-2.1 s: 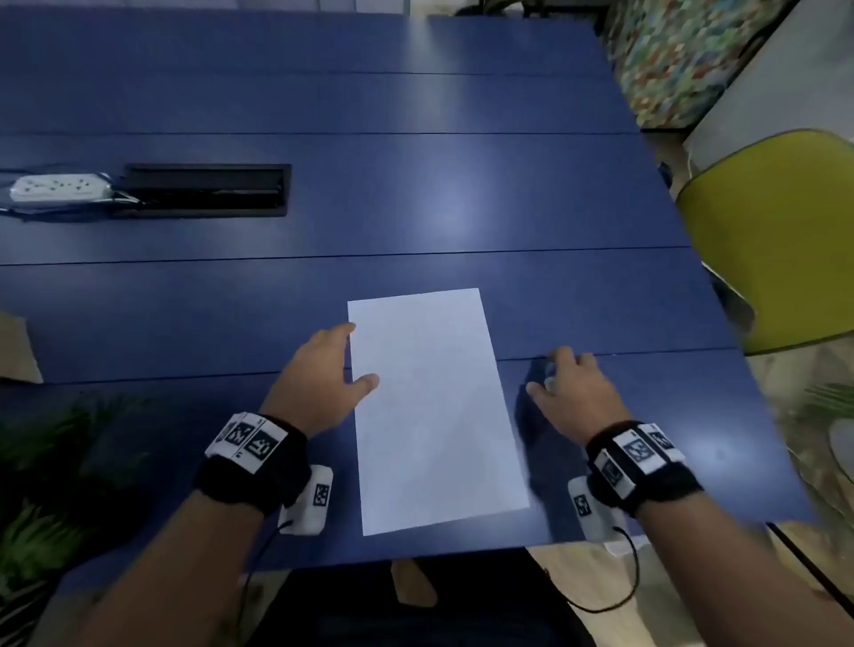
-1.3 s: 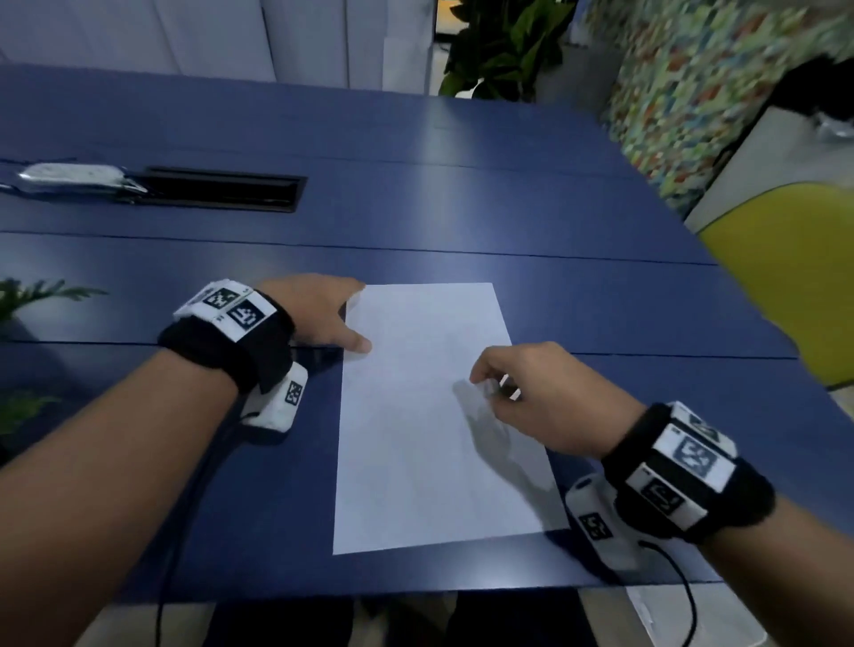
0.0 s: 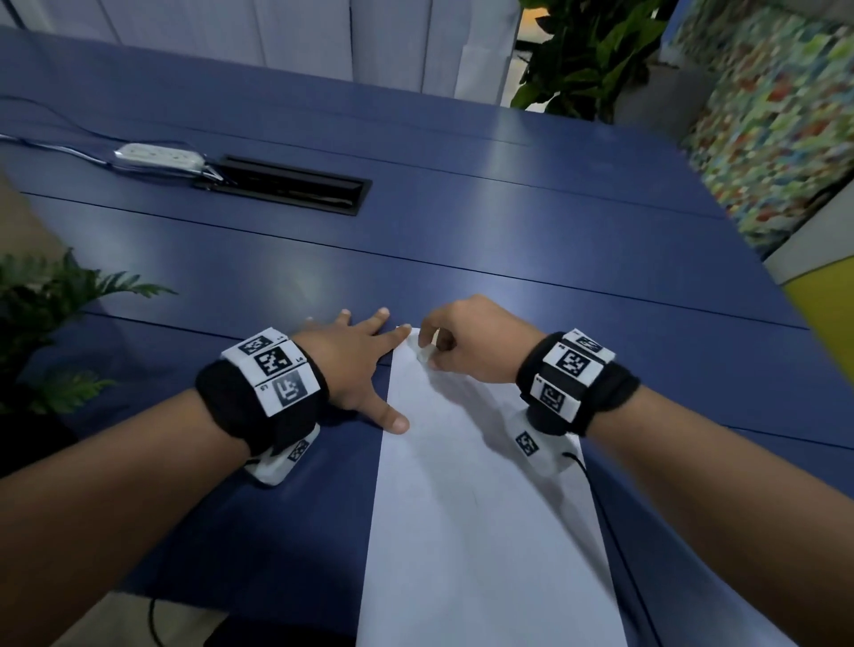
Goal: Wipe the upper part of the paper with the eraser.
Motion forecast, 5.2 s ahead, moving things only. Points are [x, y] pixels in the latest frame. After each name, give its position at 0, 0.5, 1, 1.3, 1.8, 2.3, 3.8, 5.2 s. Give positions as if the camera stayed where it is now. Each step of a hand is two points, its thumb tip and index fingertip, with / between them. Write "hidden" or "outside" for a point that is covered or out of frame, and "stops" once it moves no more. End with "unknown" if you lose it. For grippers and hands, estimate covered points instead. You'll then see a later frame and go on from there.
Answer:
small white eraser: [430, 350] [421, 353] [429, 351] [434, 351] hidden hidden hidden [442, 363]
right hand: [436, 354]/[425, 346] [431, 355]/[413, 348] [440, 346]/[422, 341] [446, 348]/[430, 344] [430, 362]/[421, 365] [428, 353]/[419, 355] [431, 364]/[415, 364] [453, 358]/[441, 359]

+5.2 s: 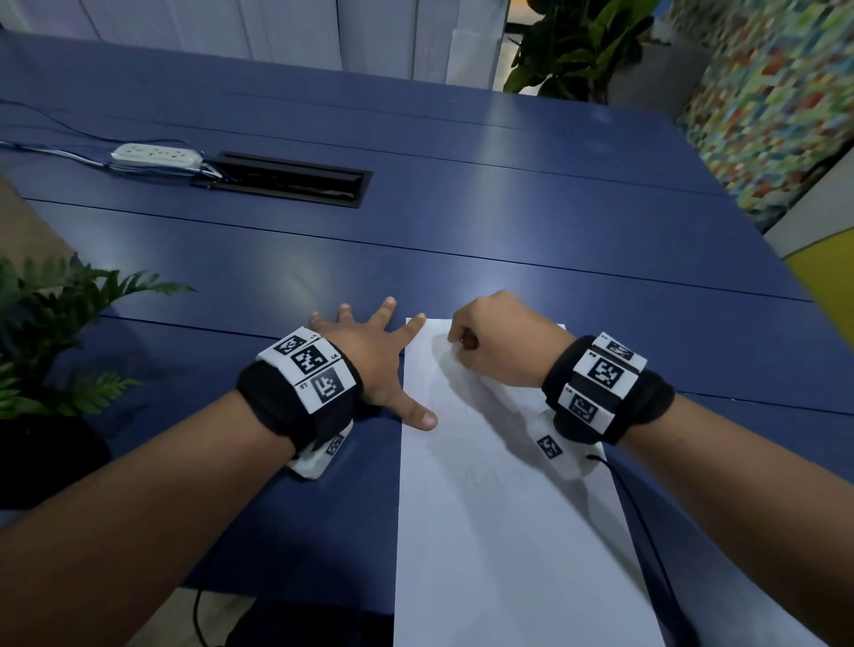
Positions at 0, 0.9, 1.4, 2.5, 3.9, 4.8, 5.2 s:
white sheet of paper: [504, 467] [515, 465] [566, 442] [582, 495] stops
small white eraser: [455, 350] [520, 430] [545, 418] [495, 415] hidden [525, 448] hidden
left hand: [437, 427]/[421, 312] [454, 420]/[438, 331] [440, 471]/[457, 425] [445, 497]/[458, 357] [446, 495]/[460, 357] [434, 510]/[465, 369] [433, 514]/[463, 367]
right hand: [466, 344]/[454, 345] [532, 433]/[513, 430] [550, 418]/[534, 412] [500, 417]/[493, 413] [484, 443]/[486, 433] [535, 455]/[521, 446] [494, 458]/[487, 458]

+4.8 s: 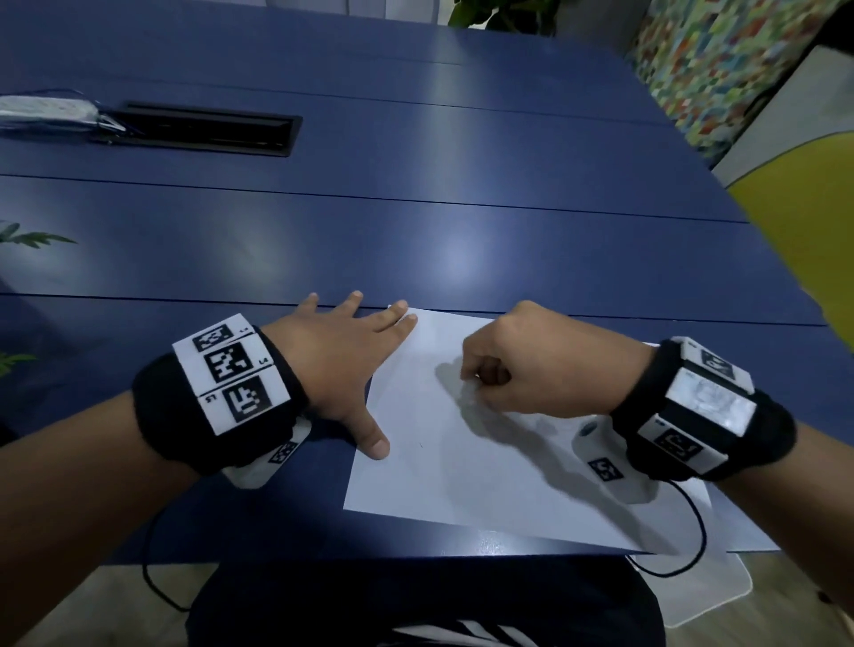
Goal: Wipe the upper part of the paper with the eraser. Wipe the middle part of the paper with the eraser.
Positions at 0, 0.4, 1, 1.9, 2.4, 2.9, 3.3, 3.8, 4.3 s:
white sheet of paper: [531, 424] [531, 424] [531, 424] [531, 424] [531, 424] [531, 424] [501, 414] [406, 426] [384, 405]
small white eraser: [471, 383] hidden hidden [441, 360] [495, 360] [546, 361] [551, 375] [547, 383] [533, 432]
left hand: [385, 455]/[411, 314] [384, 458]/[408, 312] [385, 459]/[408, 311] [385, 460]/[404, 310] [383, 458]/[405, 310] [460, 520]/[467, 433] [444, 440]/[418, 347] [429, 438]/[437, 303] [462, 470]/[462, 323]
right hand: [482, 388]/[468, 382] [441, 396]/[434, 397] [439, 373]/[439, 373] [450, 360]/[445, 360] [435, 403]/[432, 402] [555, 360]/[544, 352] [556, 377]/[548, 371] [547, 383]/[541, 380] [535, 428]/[533, 422]

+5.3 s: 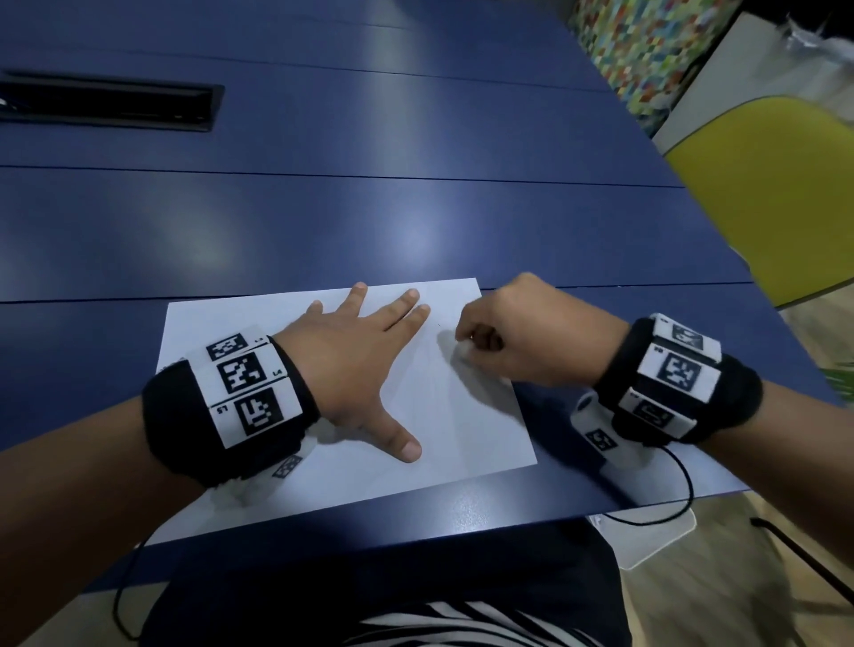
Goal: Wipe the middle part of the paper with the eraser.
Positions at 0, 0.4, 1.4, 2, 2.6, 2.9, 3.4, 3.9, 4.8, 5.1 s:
white sheet of paper: [334, 394] [334, 394] [334, 394] [334, 394] [334, 394] [334, 394] [334, 394] [357, 386] [454, 391] [454, 391]
small white eraser: [463, 348] hidden hidden [447, 364] [464, 303] [435, 331] [453, 315] [498, 333] [501, 341] [433, 390]
left hand: [416, 459]/[425, 305] [414, 459]/[433, 311] [415, 462]/[433, 309] [416, 460]/[415, 296] [419, 460]/[408, 298] [418, 460]/[412, 296] [418, 457]/[411, 293] [372, 330]/[357, 276] [389, 494]/[420, 411] [348, 458]/[366, 310]
right hand: [468, 348]/[463, 348] [470, 409]/[467, 412] [470, 433]/[470, 429] [450, 359]/[443, 354] [473, 306]/[465, 299] [444, 330]/[436, 323] [466, 318]/[457, 311] [504, 336]/[501, 330] [503, 350]/[491, 339] [437, 391]/[426, 388]

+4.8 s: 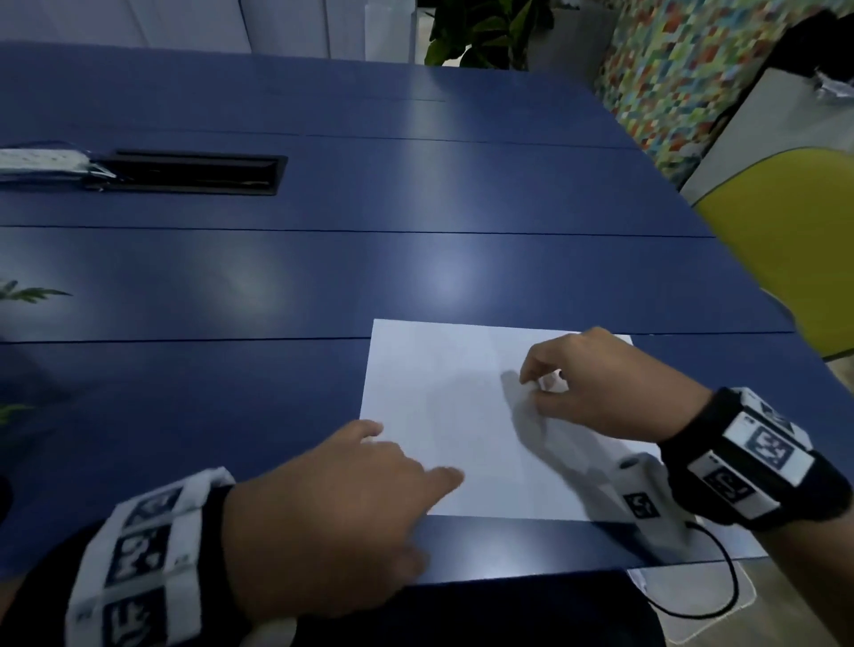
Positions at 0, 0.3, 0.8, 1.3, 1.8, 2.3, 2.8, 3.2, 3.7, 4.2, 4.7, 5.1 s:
white sheet of paper: [507, 416] [507, 416] [507, 416] [507, 416] [507, 416] [507, 416] [507, 416] [507, 416] [507, 416] [512, 468] [510, 460] [510, 460]
small white eraser: [534, 387] [469, 432] [468, 429] [468, 425] [467, 421] hidden hidden hidden hidden [485, 422] [442, 412] [439, 419]
left hand: [426, 532]/[456, 453] [387, 496]/[406, 354] [389, 511]/[410, 360] [391, 510]/[411, 360] [391, 510]/[409, 361] [389, 513]/[415, 358] [392, 513]/[416, 358] [392, 513]/[416, 358] [392, 513]/[416, 358] [397, 509]/[416, 361] [415, 467]/[422, 353] [416, 465]/[420, 346]
right hand: [536, 395]/[524, 385] [473, 434]/[462, 430] [452, 484]/[456, 480] [449, 451]/[447, 445] [476, 427]/[462, 420] [463, 444]/[451, 443] [460, 417]/[472, 422] [450, 461]/[457, 468] [448, 425]/[453, 427] [492, 423]/[474, 414] [453, 409]/[444, 410] [449, 413]/[438, 414]

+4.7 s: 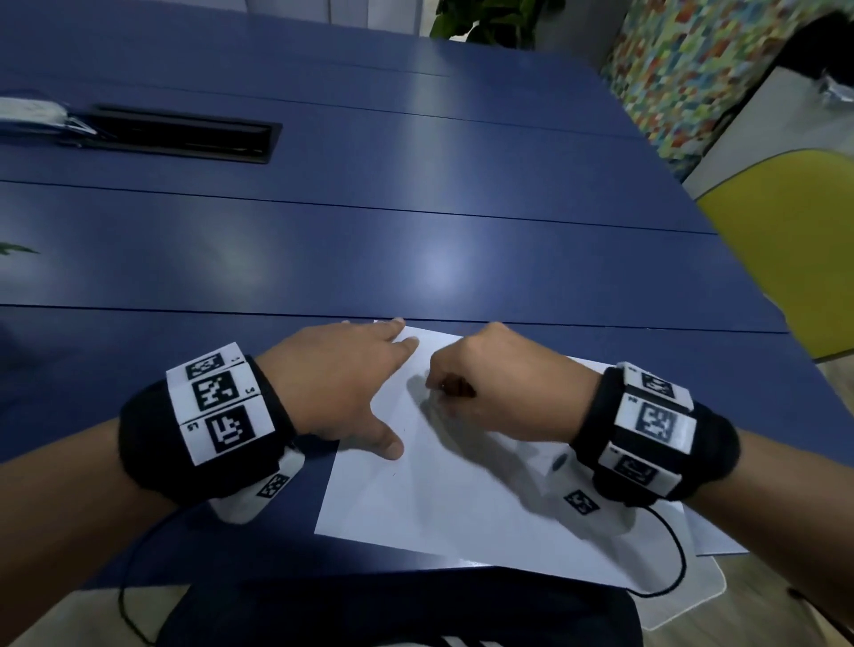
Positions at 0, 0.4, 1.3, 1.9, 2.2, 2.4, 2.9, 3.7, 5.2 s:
small white eraser: [435, 396] [431, 403] [448, 368] [451, 352] [454, 348] [440, 381] [447, 358] [465, 350] [430, 380]
left hand: [404, 451]/[416, 335] [405, 449]/[414, 328] [403, 451]/[412, 331] [405, 448]/[422, 329] [404, 448]/[422, 327] [405, 448]/[423, 327] [405, 448]/[421, 326] [414, 431]/[421, 315] [386, 441]/[408, 321]
right hand: [447, 394]/[437, 395] [442, 398]/[431, 399] [455, 374]/[449, 365] [460, 348]/[453, 343] [465, 347]/[453, 344] [451, 380]/[440, 380] [459, 358]/[446, 352] [475, 352]/[464, 342] [434, 382]/[432, 383]

